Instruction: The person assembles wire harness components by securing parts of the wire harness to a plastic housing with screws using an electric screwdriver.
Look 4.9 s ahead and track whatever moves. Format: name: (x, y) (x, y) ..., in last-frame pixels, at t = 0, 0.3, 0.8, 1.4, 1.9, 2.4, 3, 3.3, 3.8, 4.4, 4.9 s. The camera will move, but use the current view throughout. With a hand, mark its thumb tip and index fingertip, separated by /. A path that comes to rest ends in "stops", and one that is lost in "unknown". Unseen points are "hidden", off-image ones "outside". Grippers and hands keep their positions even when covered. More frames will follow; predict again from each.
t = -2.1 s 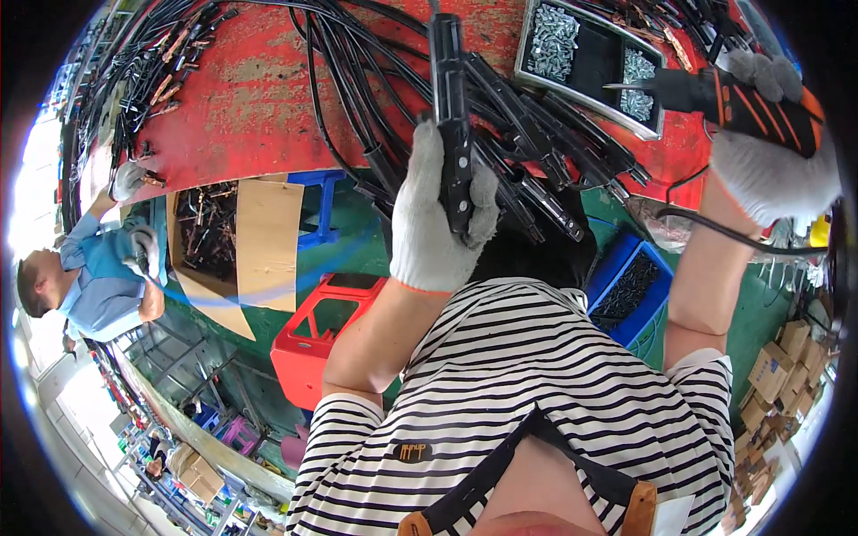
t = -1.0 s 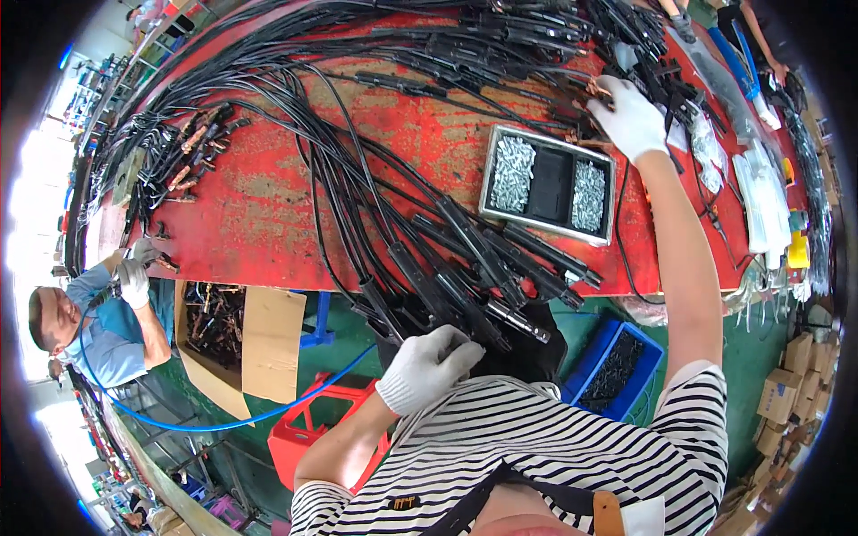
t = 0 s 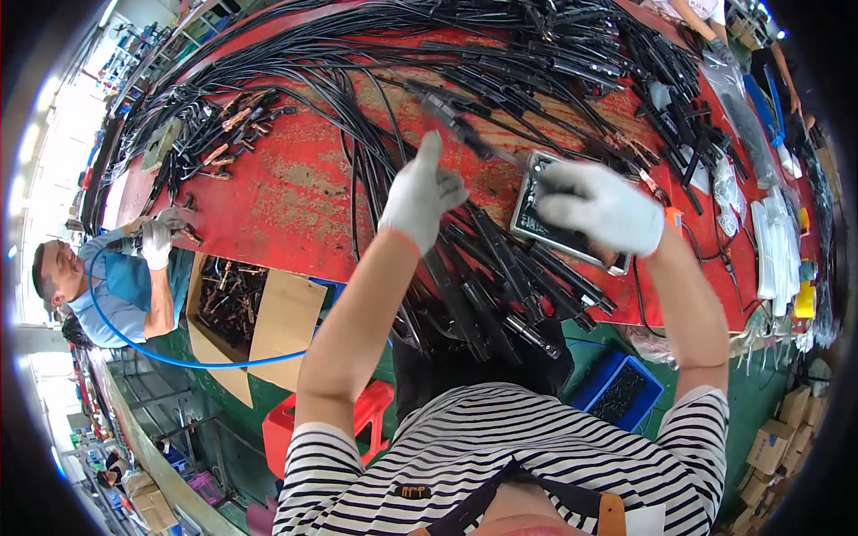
black clamp handle with cable: (453, 121) (434, 145) (441, 186) (481, 227) (476, 237) (463, 223) (462, 221) (435, 215) (437, 207) (473, 208) (493, 197)
black plastic housing cover: hidden (513, 294) (530, 308) (513, 288) (502, 279) hidden hidden hidden hidden hidden hidden
left hand: (434, 137)/(447, 159) (422, 105)/(433, 118) (425, 153)/(444, 168) (486, 235)/(505, 239) (482, 250)/(504, 241) (477, 241)/(500, 232) (472, 245)/(502, 234) (464, 237)/(493, 231) (463, 222)/(470, 227) (443, 242)/(466, 252) (498, 290)/(500, 291)
right hand: (550, 209)/(543, 201) (500, 241)/(472, 245) (530, 265)/(511, 246) (525, 252)/(515, 237) (519, 237)/(509, 222) (507, 233)/(499, 220) (513, 239)/(507, 225) (506, 247)/(509, 228) (490, 266)/(483, 243) (489, 257)/(476, 246) (494, 256)/(484, 234)

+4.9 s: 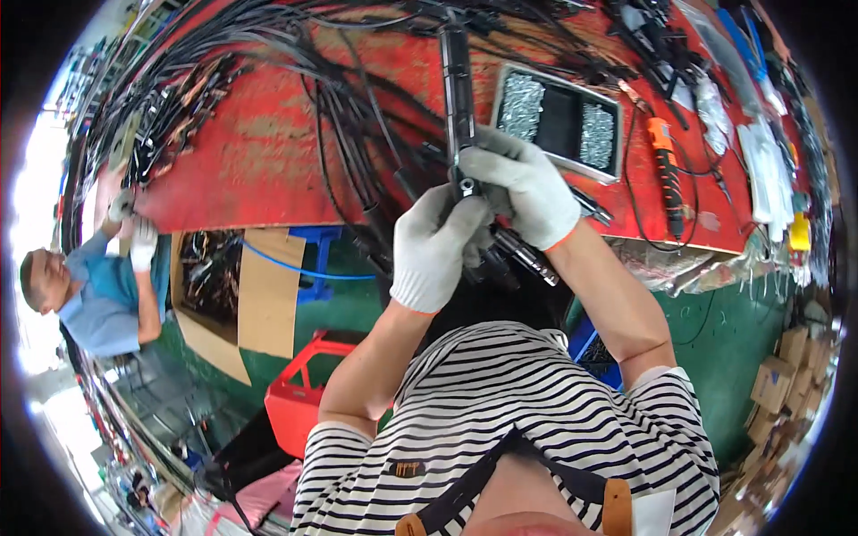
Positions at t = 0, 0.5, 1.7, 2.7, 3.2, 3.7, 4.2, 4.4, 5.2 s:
black clamp handle with cable: (460, 114) (446, 111) (450, 136) (468, 139) (466, 139) (433, 137) (454, 127) (454, 133) (463, 128)
left hand: (476, 198)/(480, 204) (462, 196)/(468, 198) (458, 203)/(464, 198) (480, 213)/(474, 216) (485, 211)/(490, 217) (446, 214)/(458, 215) (453, 202)/(463, 198) (455, 197)/(465, 198) (464, 197)/(471, 196)
right hand: (467, 159)/(453, 142) (454, 168)/(438, 143) (528, 110)/(529, 107) (477, 167)/(488, 157) (482, 158)/(484, 131) (440, 189)/(466, 142) (605, 124)/(607, 110) (585, 134)/(583, 133) (569, 135)/(564, 123)

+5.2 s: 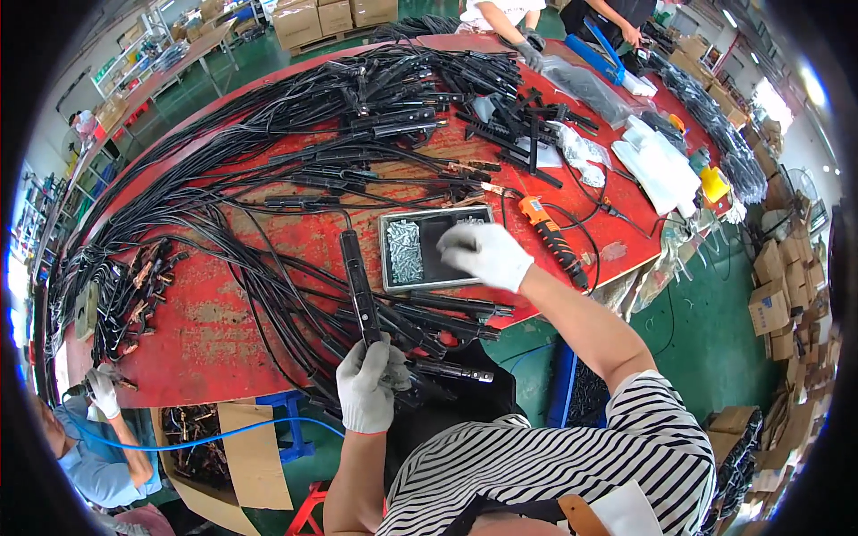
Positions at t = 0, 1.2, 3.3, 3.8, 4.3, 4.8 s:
orange and black electric screwdriver: (552, 239) (552, 239) (574, 209) (477, 290) (475, 286) (447, 293)
black clamp handle with cable: (361, 288) (379, 288) (388, 303) stops
left hand: (378, 344)/(385, 340) (403, 338)/(412, 333) (410, 342)/(413, 340) stops
right hand: (448, 257)/(444, 247) (417, 321)/(410, 321) (586, 186)/(584, 162) (478, 240)/(464, 207) (478, 244)/(453, 198) (459, 306)/(408, 259)

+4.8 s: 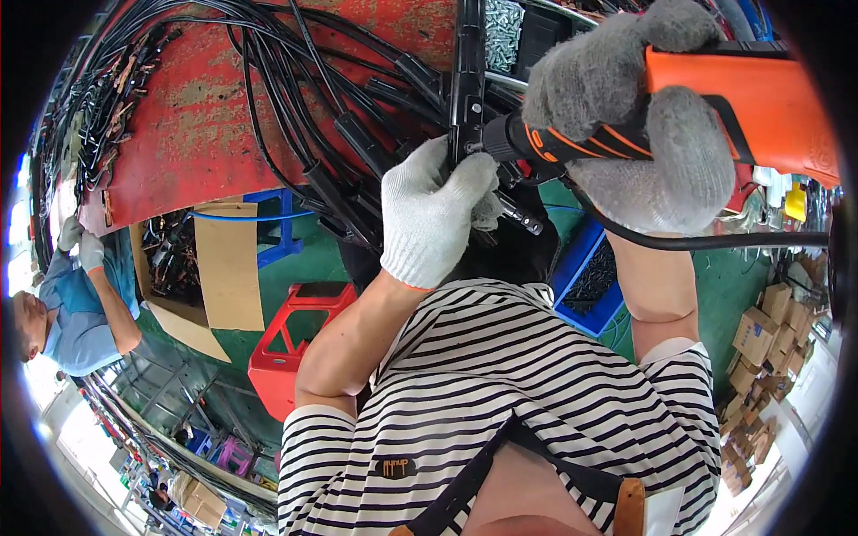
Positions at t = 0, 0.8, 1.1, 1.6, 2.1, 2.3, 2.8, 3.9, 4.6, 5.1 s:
orange and black electric screwdriver: (677, 121) (492, 95) (625, 84) (640, 126) (612, 152) (573, 159) (718, 125) (671, 113) stops
black clamp handle with cable: (466, 87) (421, 104) (413, 101) (426, 99) (433, 98) (426, 102) (416, 110) (462, 101) (462, 101) hidden
left hand: (486, 157)/(486, 155) (406, 130)/(457, 141) (374, 110)/(438, 133) (386, 108)/(445, 136) (402, 109)/(452, 128) (400, 112)/(448, 139) (402, 145)/(442, 175) (419, 129)/(430, 136) outside outside
right hand: (731, 173)/(674, 7) (464, 34)/(424, 41) (661, 39)/(592, 15) (766, 157)/(730, 33) (762, 183)/outside (750, 180)/outside unknown

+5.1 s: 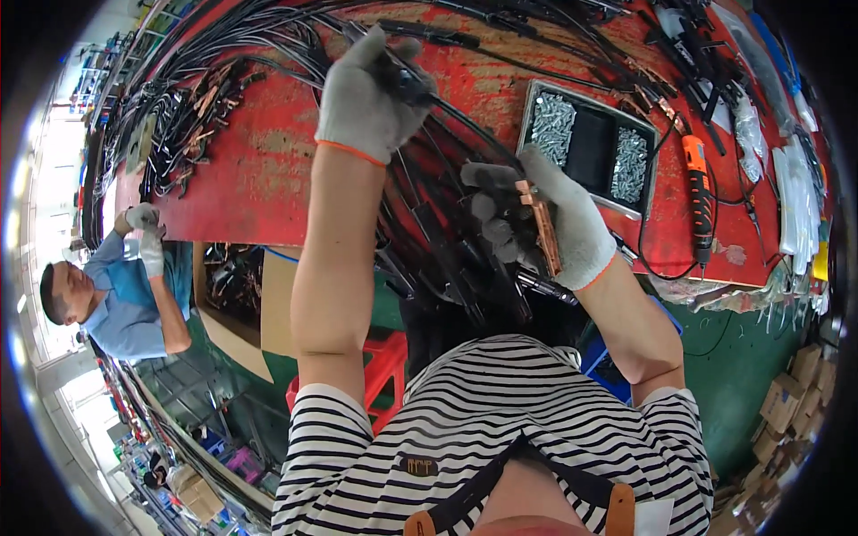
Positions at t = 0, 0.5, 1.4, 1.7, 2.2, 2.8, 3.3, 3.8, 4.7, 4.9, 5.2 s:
black clamp handle with cable: (399, 78) (429, 190) (471, 227) (467, 207) (442, 231) (453, 232) (464, 196) (422, 171) (442, 176) (448, 173) (449, 175)
black plastic housing cover: (516, 201) (493, 198) (480, 229) (481, 231) (457, 237) (451, 228) hidden hidden hidden hidden hidden
left hand: (371, 32)/(386, 44) (406, 123)/(439, 142) (448, 178)/(476, 185) (458, 171)/(475, 176) (416, 175)/(443, 177) (413, 176)/(448, 166) (423, 150)/(449, 138) (410, 156)/(418, 157) (451, 230)/(472, 243) (462, 237)/(474, 243) (462, 240)/(469, 233)
right hand: (525, 152)/(473, 177) (503, 221)/(495, 182) (500, 199)/(494, 170) (492, 204)/(490, 177) (462, 235)/(467, 192) (464, 187)/(471, 151) (485, 182)/(489, 148) (433, 223)/(438, 175) (450, 222)/(442, 184) (451, 225)/(444, 184) (485, 199)/(477, 165)

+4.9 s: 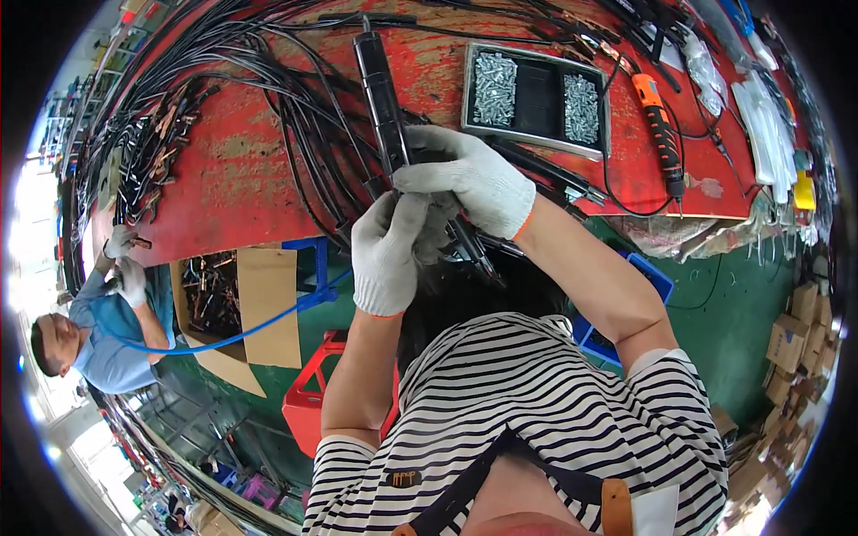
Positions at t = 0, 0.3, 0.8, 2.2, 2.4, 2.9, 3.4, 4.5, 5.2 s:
black clamp handle with cable: (385, 114) (387, 118) (400, 126) (411, 135) (419, 134) (416, 133) (424, 132) stops
left hand: (416, 189)/(432, 199) (416, 191)/(425, 189) (419, 196)/(429, 196) (445, 214)/(446, 213) (443, 209)/(451, 209) (439, 207)/(445, 203) (452, 204)/(454, 197) (462, 215)/(460, 213) (448, 205)/(455, 202)
right hand: (401, 176)/(394, 146) (433, 147)/(424, 123) (498, 99)/(496, 90) (422, 172)/(435, 162) (425, 175)/(442, 159) (573, 95)/(575, 85) (555, 102)/(553, 98) (443, 208)/(457, 180) (647, 128)/(666, 105)

